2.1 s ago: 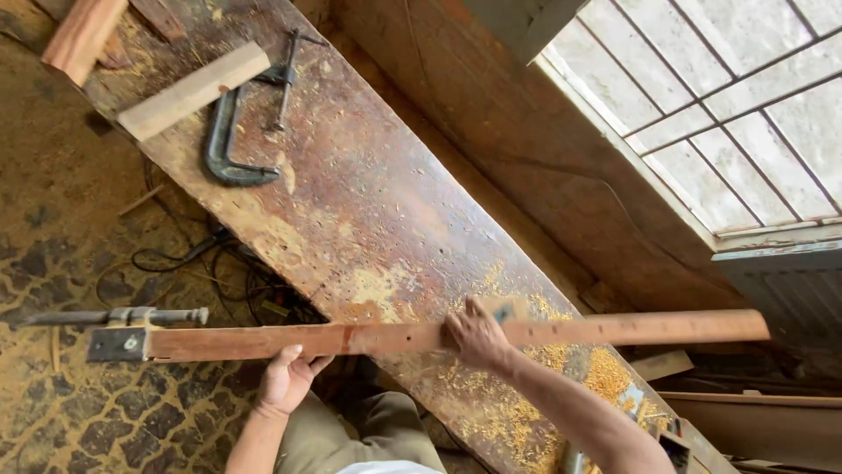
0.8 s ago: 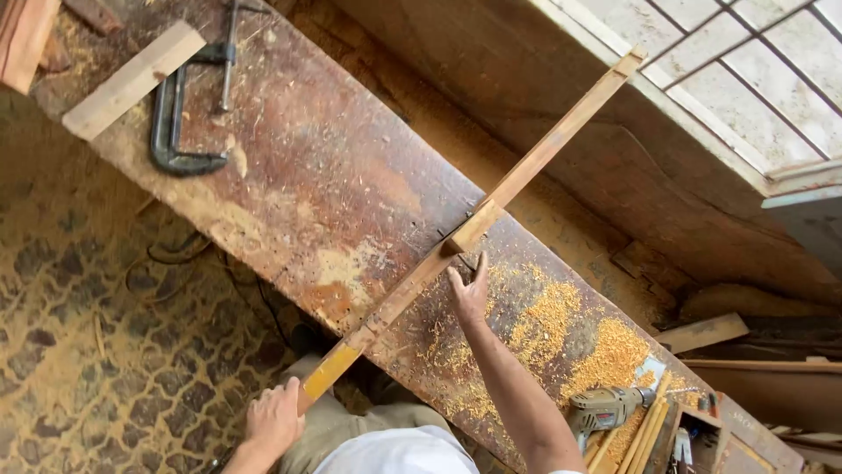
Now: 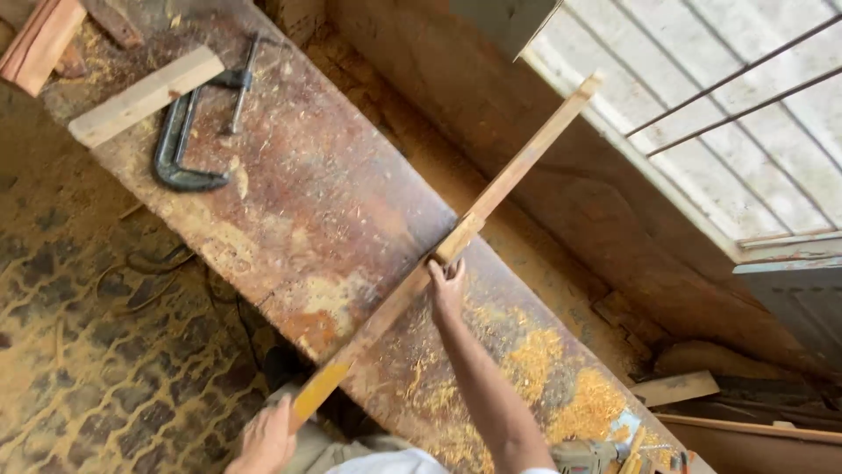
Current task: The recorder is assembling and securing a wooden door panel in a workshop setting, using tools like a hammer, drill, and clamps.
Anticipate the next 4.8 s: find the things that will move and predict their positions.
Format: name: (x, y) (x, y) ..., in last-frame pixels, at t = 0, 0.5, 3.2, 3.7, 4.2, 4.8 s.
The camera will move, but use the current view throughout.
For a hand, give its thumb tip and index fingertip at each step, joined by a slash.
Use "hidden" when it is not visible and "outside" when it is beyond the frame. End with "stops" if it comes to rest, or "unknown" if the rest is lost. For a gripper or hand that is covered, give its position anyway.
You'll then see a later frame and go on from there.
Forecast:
long wooden bar clamp: (410, 291) (395, 302) hidden hidden hidden hidden
left hand: (287, 434)/(283, 398) (332, 405)/(314, 374) outside unknown
right hand: (429, 262)/(463, 259) (392, 337)/(419, 314) (122, 299)/(127, 298) outside outside outside

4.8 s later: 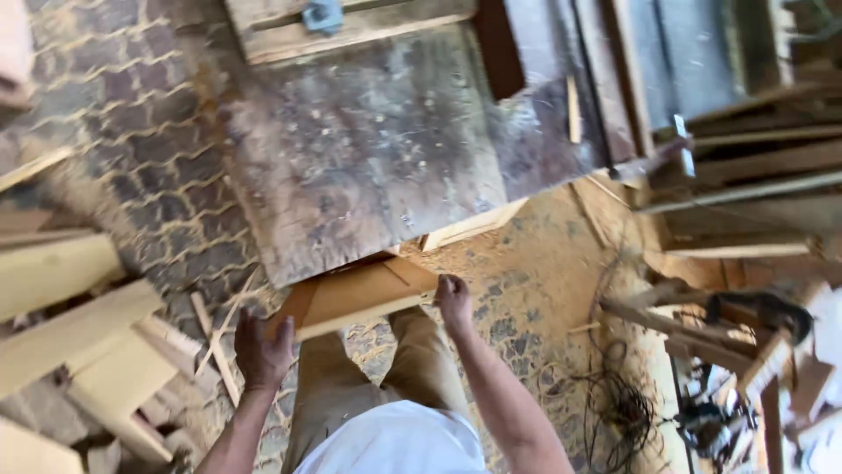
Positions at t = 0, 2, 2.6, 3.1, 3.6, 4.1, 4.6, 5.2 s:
raised-panel wooden door: (358, 295) (543, 367) (668, 440) (592, 465) outside outside outside outside
left hand: (294, 320)/(271, 323) (581, 339)/(582, 300) (805, 378)/(803, 357) (674, 384)/(671, 354) (634, 406)/(626, 385) (646, 403)/(635, 384) (665, 406)/(653, 394) (663, 403)/(655, 395)
right hand: (443, 275)/(444, 277) (472, 407)/(466, 392) (539, 467)/(542, 446) outside/(507, 465) outside outside outside outside

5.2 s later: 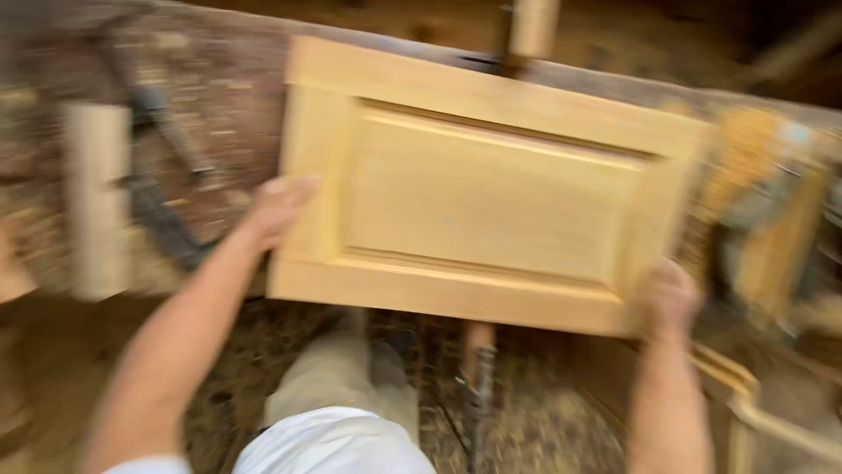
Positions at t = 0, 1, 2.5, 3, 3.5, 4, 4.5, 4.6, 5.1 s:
raised-panel wooden door: (487, 195) (556, 253) (556, 253) (556, 253) (556, 253) (524, 270) (484, 240) (494, 244) (496, 251)
claw hammer: (821, 183) (821, 183) outside (784, 223) (720, 226) (552, 378) (671, 448) (705, 431) (719, 373)
left hand: (311, 183)/(318, 184) (440, 366)/(402, 356) (624, 383)/(592, 359) (638, 375)/(617, 372) (670, 382)/(637, 368) (591, 380)/(601, 382) (688, 452)/(672, 463) (708, 431)/(702, 447) (733, 397)/(710, 388)
right hand: (668, 266)/(662, 273) (517, 453)/(518, 464) (814, 247)/(834, 235) unknown

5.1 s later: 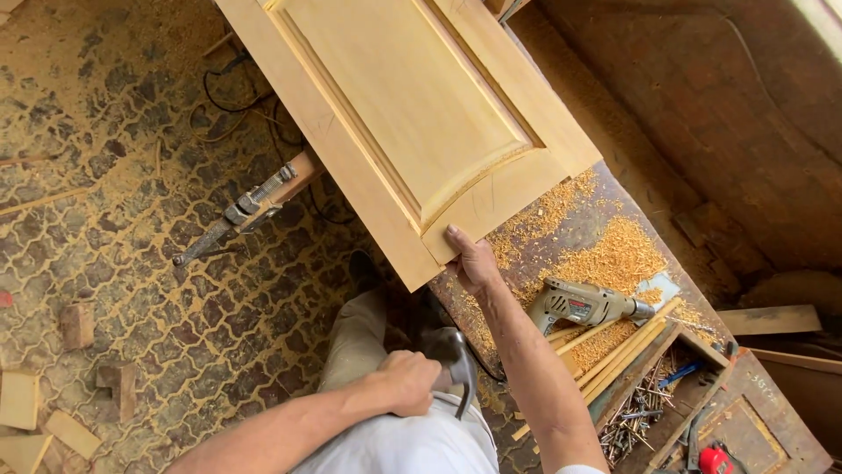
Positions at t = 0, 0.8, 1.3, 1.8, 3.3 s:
long wooden bar clamp: (297, 171) (297, 171) (297, 171) (297, 171) (490, 5)
raised-panel wooden door: (397, 90) (415, 100) (413, 94) (409, 99) (420, 121)
claw hammer: (437, 373) (434, 344) (435, 327) (386, 347) (450, 320)
left hand: (424, 392)/(420, 378) (411, 361)/(412, 356) (416, 370)/(417, 359) (374, 369)/(371, 359) (306, 267)/(295, 246)
right hand: (451, 227)/(447, 229) (454, 233)/(449, 234) (455, 231)/(450, 234) (467, 233)/(461, 237) (488, 253)/(475, 260)

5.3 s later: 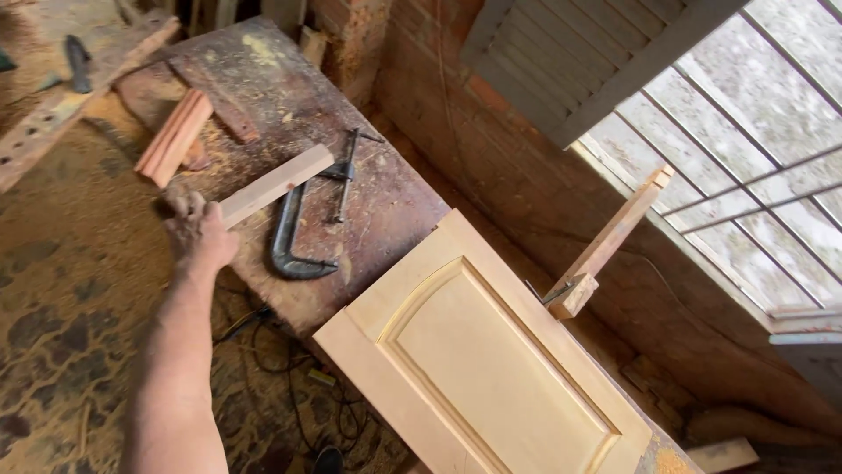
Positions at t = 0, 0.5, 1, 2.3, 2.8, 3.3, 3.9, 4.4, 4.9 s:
long wooden bar clamp: (566, 296) (566, 296) (566, 296) (566, 296) (580, 322) (583, 312) (615, 313) stops
raised-panel wooden door: (493, 375) (493, 375) (493, 375) (499, 400) (499, 410) (499, 410) (499, 410) (479, 408) (482, 392)
long pale wood block: (272, 187) (351, 285) outside (597, 323) (577, 328) (557, 322) (555, 324) (544, 322) (564, 320)
left hand: (225, 233)/(210, 211) (283, 336)/(272, 327) outside (409, 408)/(382, 407) outside/(374, 470) outside outside outside outside

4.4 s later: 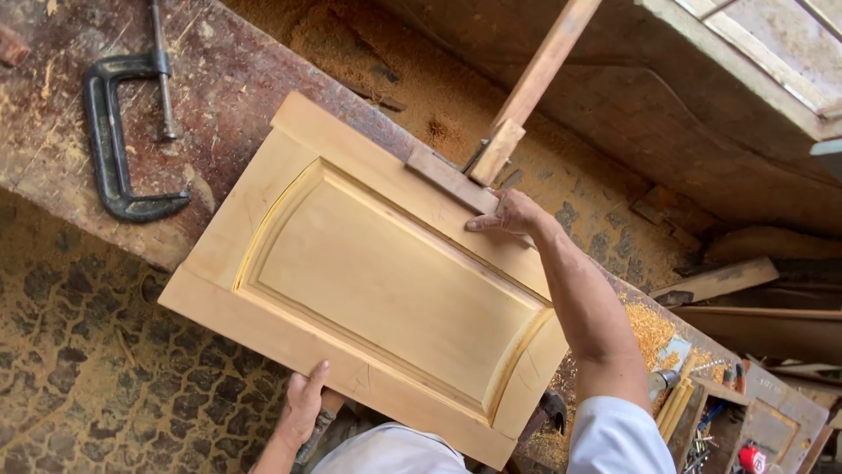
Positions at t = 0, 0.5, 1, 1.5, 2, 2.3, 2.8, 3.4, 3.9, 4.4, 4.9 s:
long wooden bar clamp: (487, 165) (487, 165) (473, 215) (463, 192) (475, 170) (486, 161) (470, 127) stops
raised-panel wooden door: (388, 290) (407, 269) (407, 269) (392, 270) (396, 275) (387, 277) stops
reddish grooved wood block: outside outside outside outside outside outside outside outside (145, 330) (361, 376) (396, 369)
left hand: (324, 362)/(332, 355) (315, 395)/(310, 388) outside/(294, 451) outside/(293, 453) outside/(306, 451) outside/(303, 449) (176, 386)/(155, 368) outside (98, 433)/(118, 405) outside outside/(239, 468)
right hand: (473, 231)/(506, 222) (475, 301)/(495, 274) (350, 411)/(345, 398) (360, 375)/(354, 379) (365, 388)/(360, 387) (358, 409)/(357, 409) (308, 343)/(308, 309) (311, 313)/(320, 277) (302, 324)/(303, 299) (322, 441)/(346, 374) (365, 434)/(380, 375)

